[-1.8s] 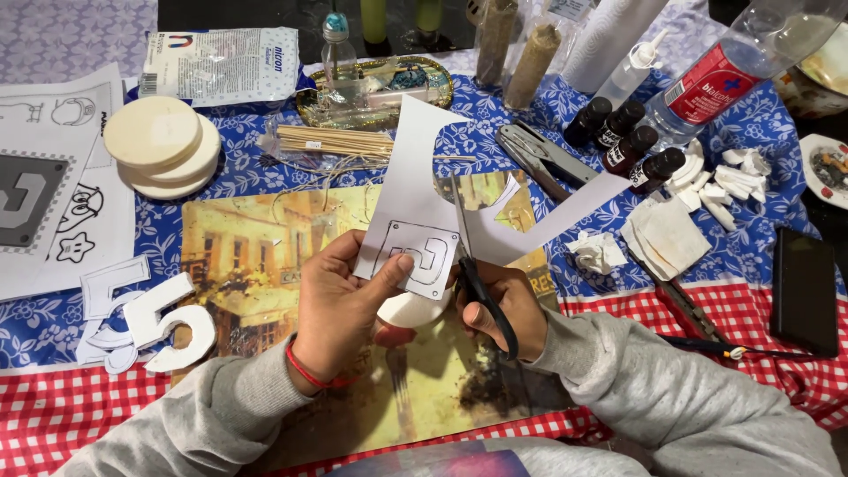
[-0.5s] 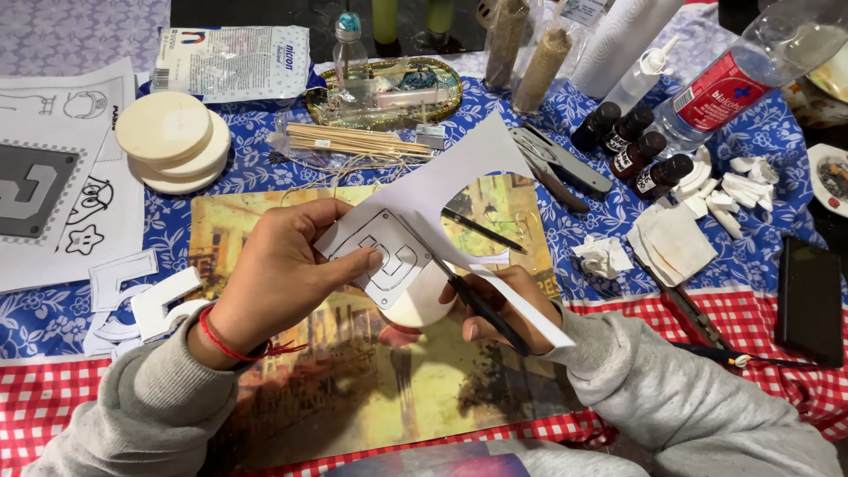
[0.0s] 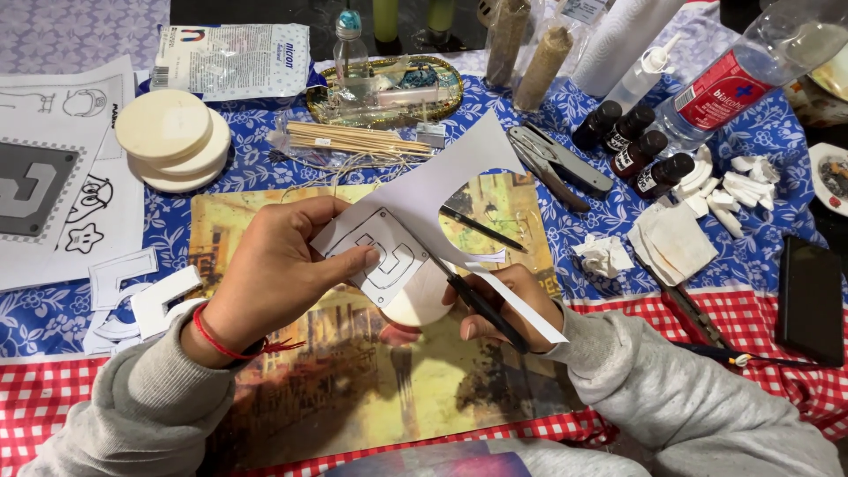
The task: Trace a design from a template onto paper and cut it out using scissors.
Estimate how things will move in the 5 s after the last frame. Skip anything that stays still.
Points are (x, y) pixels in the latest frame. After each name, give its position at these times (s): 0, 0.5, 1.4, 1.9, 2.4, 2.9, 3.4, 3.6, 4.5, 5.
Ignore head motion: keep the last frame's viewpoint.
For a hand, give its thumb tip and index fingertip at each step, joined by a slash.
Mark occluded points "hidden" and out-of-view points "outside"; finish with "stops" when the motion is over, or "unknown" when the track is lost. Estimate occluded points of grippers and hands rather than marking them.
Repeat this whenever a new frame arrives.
black-handled scissors: (458, 284) (457, 283) (455, 285) (466, 306) (472, 291) (480, 268) (480, 266) (480, 266) (480, 263) (475, 274)
paper square with question mark drawing: (378, 257) (379, 257) (383, 259) (335, 186) (399, 233) (429, 264) (435, 269) (435, 270) (429, 267) (414, 268)
white paper sheet with cut edges: (441, 188) (438, 189) (438, 201) (386, 150) (464, 244) (482, 252) (489, 249) (491, 249) (489, 246) (459, 272)
left hand: (372, 254)/(372, 235) (374, 254)/(373, 238) (379, 260)/(377, 241) (334, 199)/(303, 155) (382, 235)/(374, 227) (415, 264)/(407, 260) (421, 270)/(416, 266) (420, 269)/(415, 265) (416, 264)/(411, 263) (400, 261)/(397, 255)
right hand: (457, 337)/(451, 309) (460, 335)/(453, 313) (455, 341)/(458, 318) (498, 351)/(460, 341) (487, 341)/(451, 318) (499, 323)/(472, 314) (496, 321)/(466, 304) (493, 321)/(465, 304) (486, 318)/(466, 296) (490, 332)/(467, 305)

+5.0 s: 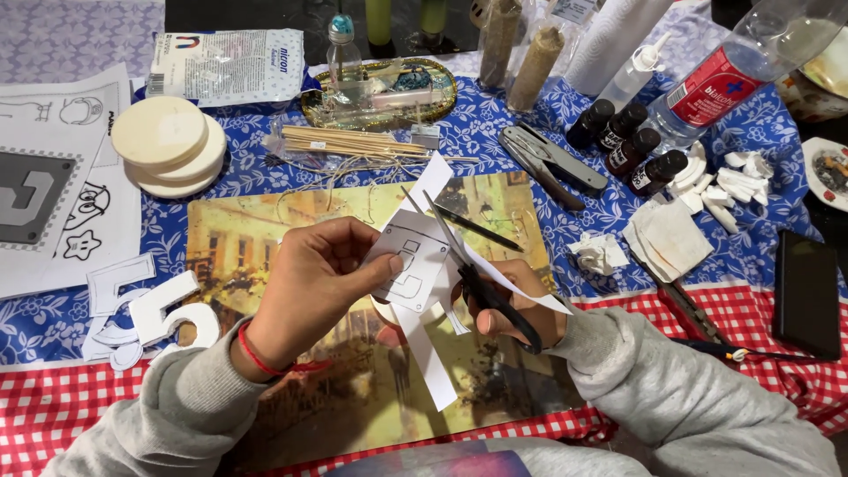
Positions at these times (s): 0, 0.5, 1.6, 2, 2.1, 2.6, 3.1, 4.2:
paper square with question mark drawing: (408, 268) (401, 266) (386, 258) (385, 257) (385, 257) (387, 262) (380, 257) (358, 253)
white paper sheet with cut edges: (453, 272) (447, 275) (441, 278) (441, 278) (441, 278) (441, 283) (438, 287) (427, 301)
left hand: (394, 261)/(391, 255) (388, 261)/(387, 256) (380, 250)/(379, 241) (378, 246)/(379, 241) (379, 244)/(380, 241) (383, 248)/(384, 241) (377, 241)/(376, 236) (367, 236)/(362, 226)
right hand: (484, 331)/(462, 305) (476, 330)/(457, 305) (463, 326)/(458, 310) (467, 294)/(459, 310) (464, 307)/(459, 312) (460, 333)/(462, 314) (464, 333)/(462, 308) (468, 331)/(465, 309)

